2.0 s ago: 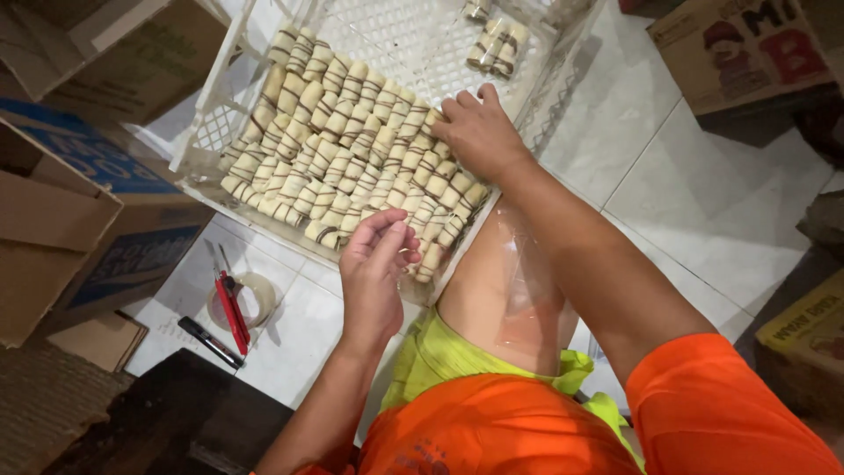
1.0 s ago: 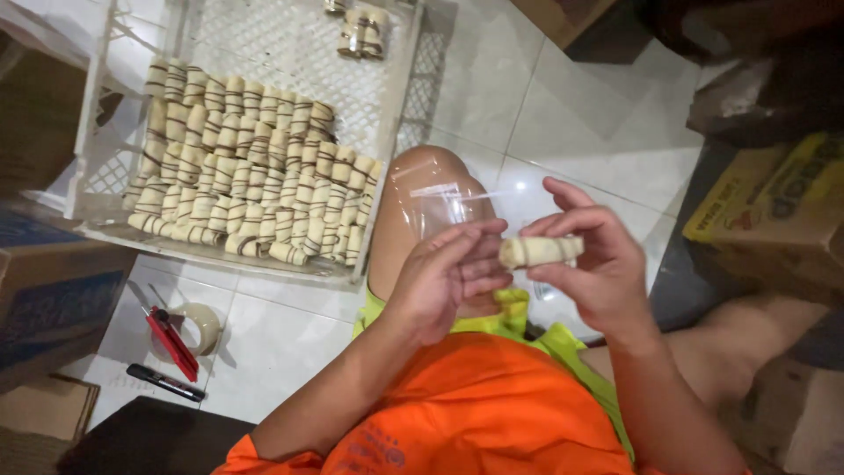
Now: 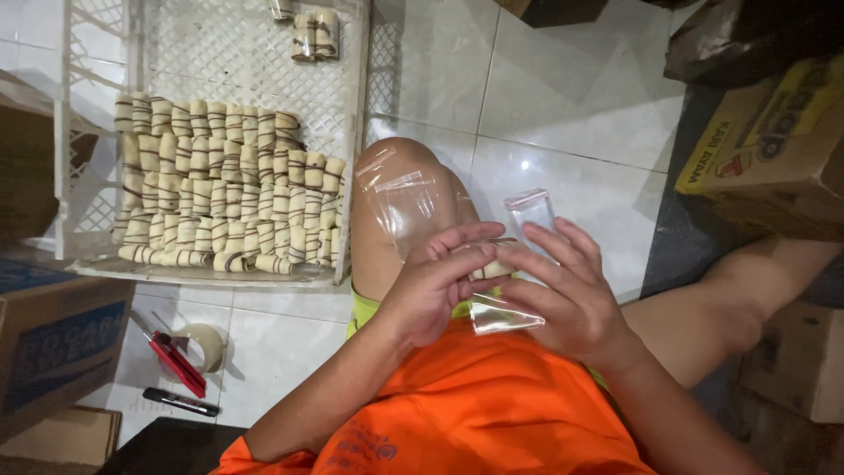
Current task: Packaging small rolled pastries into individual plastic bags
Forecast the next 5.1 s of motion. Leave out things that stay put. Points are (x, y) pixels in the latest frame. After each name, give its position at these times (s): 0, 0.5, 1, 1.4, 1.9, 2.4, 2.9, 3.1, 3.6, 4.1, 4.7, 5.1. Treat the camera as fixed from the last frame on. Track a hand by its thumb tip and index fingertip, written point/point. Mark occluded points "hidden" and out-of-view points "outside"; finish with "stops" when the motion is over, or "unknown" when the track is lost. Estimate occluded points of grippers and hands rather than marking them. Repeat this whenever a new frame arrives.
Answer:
striped rolled pastry: (493, 261) (487, 265) (479, 256) (480, 252) (475, 248) (484, 244) (428, 201) (367, 122) hidden hidden (227, 17) (227, 17)
striped rolled pastry: (287, 142) (287, 142) (287, 142) (287, 142) (287, 142) (287, 142) (287, 142) (287, 142) (287, 142) (287, 142) (297, 128) (308, 99)
small clear plastic bag: (501, 301) (490, 265) (482, 255) (480, 252) (475, 248) (484, 244) (428, 201) (367, 122) hidden hidden (227, 17) (227, 17)
small clear plastic bag: (419, 218) (419, 218) (419, 218) (419, 218) (419, 218) (419, 218) (419, 218) (419, 218) (406, 226) (317, 220) (254, 215) (282, 208)
left hand: (492, 249)/(497, 230) (481, 246)/(495, 239) (483, 264)/(479, 234) (467, 238)/(464, 223) (465, 232)/(462, 220) (467, 267)/(458, 228) (373, 176)/(386, 187) (286, 113)/(320, 123) (359, 216)/(346, 188) (296, 210)/(294, 195) (210, 206)/(223, 201) (238, 197)/(249, 187)
right hand: (498, 292)/(499, 281) (499, 264)/(529, 234) (489, 258)/(494, 238) (481, 243)/(510, 232) (461, 255)/(461, 248) (453, 259)/(466, 158) (393, 209)/(384, 176) (417, 175)/(428, 147) (437, 229)/(449, 207) (325, 185)/(318, 160) (297, 132)/(284, 122) (303, 93)/(282, 69)

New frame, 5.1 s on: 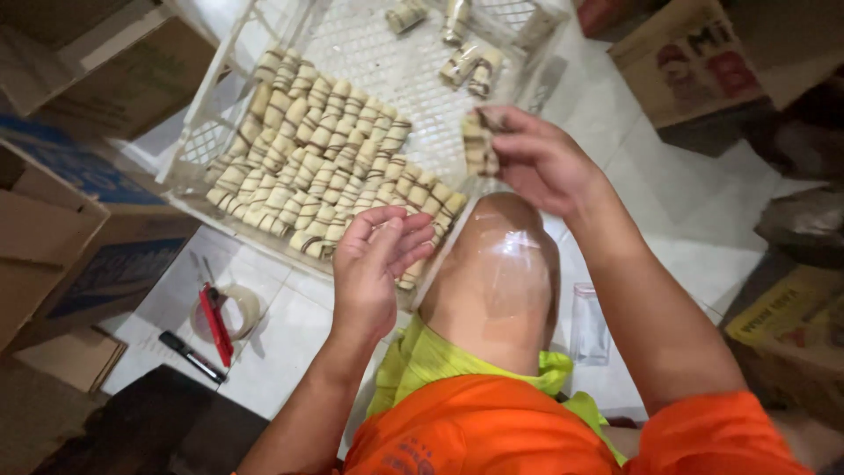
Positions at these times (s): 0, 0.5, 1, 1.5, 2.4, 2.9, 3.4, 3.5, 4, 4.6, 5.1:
striped rolled pastry: (480, 144) (646, 287) (605, 362) (603, 363) (606, 366) (638, 375) (597, 371) (600, 369) (596, 368) (590, 371) (591, 358)
small clear plastic bag: (429, 244) (560, 326) (623, 395) (630, 419) (641, 418) (610, 370) (628, 420) (623, 420) (626, 414) (629, 397) (631, 380)
left hand: (397, 220)/(403, 210) (542, 283)/(556, 272) (602, 339)/(615, 332) (630, 386)/(617, 347) (613, 346)/(609, 334) (595, 330)/(607, 328) (618, 364)/(608, 337) (620, 374)/(608, 338) (620, 379)/(607, 344) (614, 372)/(603, 352) (622, 406)/(606, 346)
right hand: (493, 145)/(476, 111) (637, 309)/(655, 267) (603, 378)/(635, 364) (642, 400)/(664, 327) (622, 407)/(652, 373) (649, 396)/(661, 366) (622, 398)/(631, 360) (651, 403)/(666, 354) (615, 395)/(644, 385) (627, 388)/(637, 387) (601, 383)/(631, 331)

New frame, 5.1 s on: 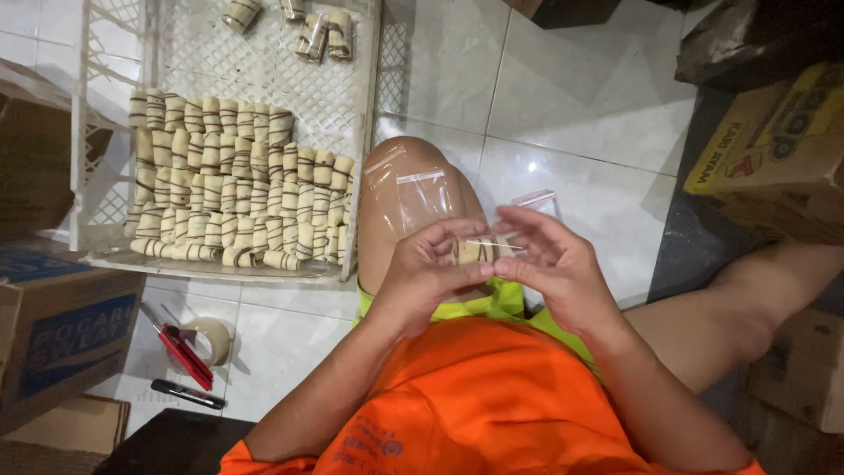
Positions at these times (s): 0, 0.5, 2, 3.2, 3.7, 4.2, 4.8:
striped rolled pastry: (485, 251) (474, 253) (467, 256) (440, 231) (387, 118) (359, 71) (321, 8)
small clear plastic bag: (488, 251) (477, 253) (467, 256) (439, 225) (389, 117) (360, 71) (321, 8)
small clear plastic bag: (425, 203) (425, 203) (425, 203) (425, 203) (425, 203) (424, 211) (443, 221)
small clear plastic bag: (392, 174) (392, 174) (392, 174) (392, 174) (392, 174) (392, 174) (438, 211)
left hand: (499, 279)/(484, 232) (488, 257)/(481, 238) (462, 246)/(457, 225) (417, 225)/(423, 238) (352, 212)/(376, 228) (394, 231)/(372, 207) (415, 213)/(418, 209)
right hand: (492, 268)/(511, 211) (486, 253)/(490, 235) (470, 252)/(467, 240) (425, 244)/(419, 180) (387, 133)/(389, 105) (425, 223)/(442, 208) (459, 199)/(448, 188)

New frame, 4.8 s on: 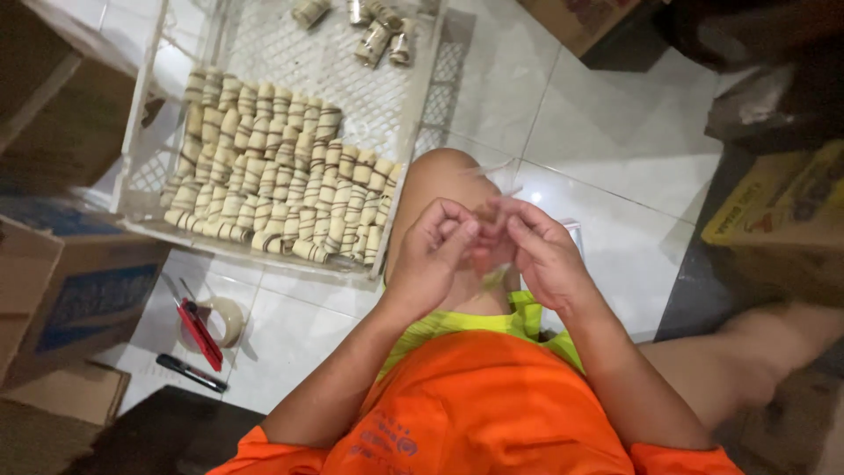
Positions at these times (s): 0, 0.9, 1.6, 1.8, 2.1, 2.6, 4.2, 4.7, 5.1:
small clear plastic bag: (491, 235) (668, 307) (704, 309) (701, 307) (701, 309) (742, 284) (494, 237) (447, 259) (450, 219)
small clear plastic bag: (485, 224) (635, 302) (663, 304) (660, 302) (665, 305) (693, 281) (466, 215) (455, 261) (469, 223)
left hand: (470, 223)/(472, 220) (623, 301)/(639, 282) (643, 313)/(667, 275) (650, 316)/(676, 275) (656, 316)/(689, 278) (681, 299)/(697, 250) (472, 242)/(462, 217) (450, 231)/(456, 227) (436, 231)/(442, 212)
right hand: (510, 216)/(499, 204) (683, 290)/(681, 287) (739, 288)/(741, 280) (733, 286)/(733, 286) (725, 280)/(722, 282) (787, 267)/(793, 252) outside unknown

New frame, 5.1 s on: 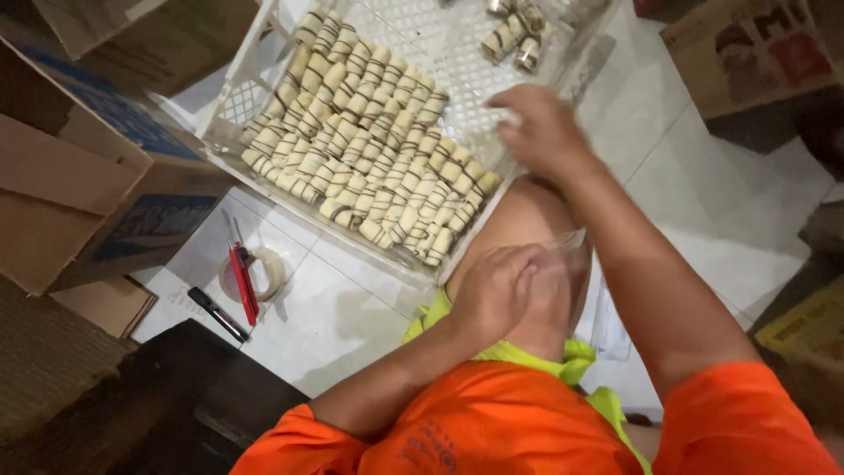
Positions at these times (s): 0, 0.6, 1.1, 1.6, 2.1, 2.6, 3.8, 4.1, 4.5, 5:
striped rolled pastry: (418, 136) (438, 110) (549, 84) (688, 278) (730, 363) (685, 398) (672, 389) (671, 393) (660, 383) (648, 375)
small clear plastic bag: (554, 264) (521, 282) (535, 277) (518, 311) (612, 327) (658, 367) (666, 399) (669, 395) (661, 384) (648, 375)
small clear plastic bag: (554, 264) (520, 277) (545, 262) stops
left hand: (529, 267)/(541, 250) (519, 276)/(517, 242) (526, 297)/(514, 258) (529, 325)/(511, 265) (645, 349)/(645, 336) (689, 359)/(697, 360) (700, 406)/(688, 366) (696, 412)/(688, 384) (702, 417)/(684, 377) (688, 393)/(676, 366)
right hand: (511, 122)/(496, 98) (466, 116)/(443, 111) (549, 116)/(542, 77) (686, 296)/(701, 260) (736, 392)/(755, 355) (697, 416)/(734, 409) (695, 438)/(720, 437) (712, 424)/(728, 427) (696, 406)/(731, 387) (680, 387)/(683, 371)

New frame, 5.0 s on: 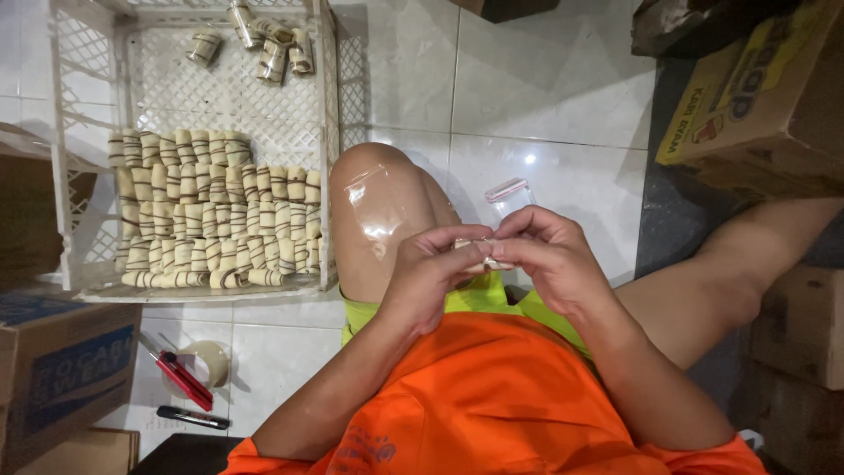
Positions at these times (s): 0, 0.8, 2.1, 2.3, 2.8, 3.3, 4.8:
striped rolled pastry: (480, 253) (475, 259) (393, 198) (359, 103) (278, 32) stops
striped rolled pastry: (237, 148) (237, 148) (237, 148) (237, 148) (237, 148) (242, 141) (437, 257)
small clear plastic bag: (483, 253) (475, 259) (393, 198) (359, 103) (278, 32) stops
small clear plastic bag: (377, 211) (377, 211) (377, 211) (377, 211) (365, 221) (336, 246) (425, 234)
left hand: (491, 250)/(486, 232) (473, 244)/(478, 228) (318, 209)/(367, 226) (331, 224)/(321, 226) (351, 224)/(346, 224) (306, 242)/(296, 243) (402, 226)/(427, 215)
right hand: (495, 247)/(497, 232) (474, 264)/(476, 266) (368, 214)/(351, 182) (322, 100)/(318, 92) (260, 142)/(225, 131) (249, 153)/(237, 147) (432, 274)/(433, 250)

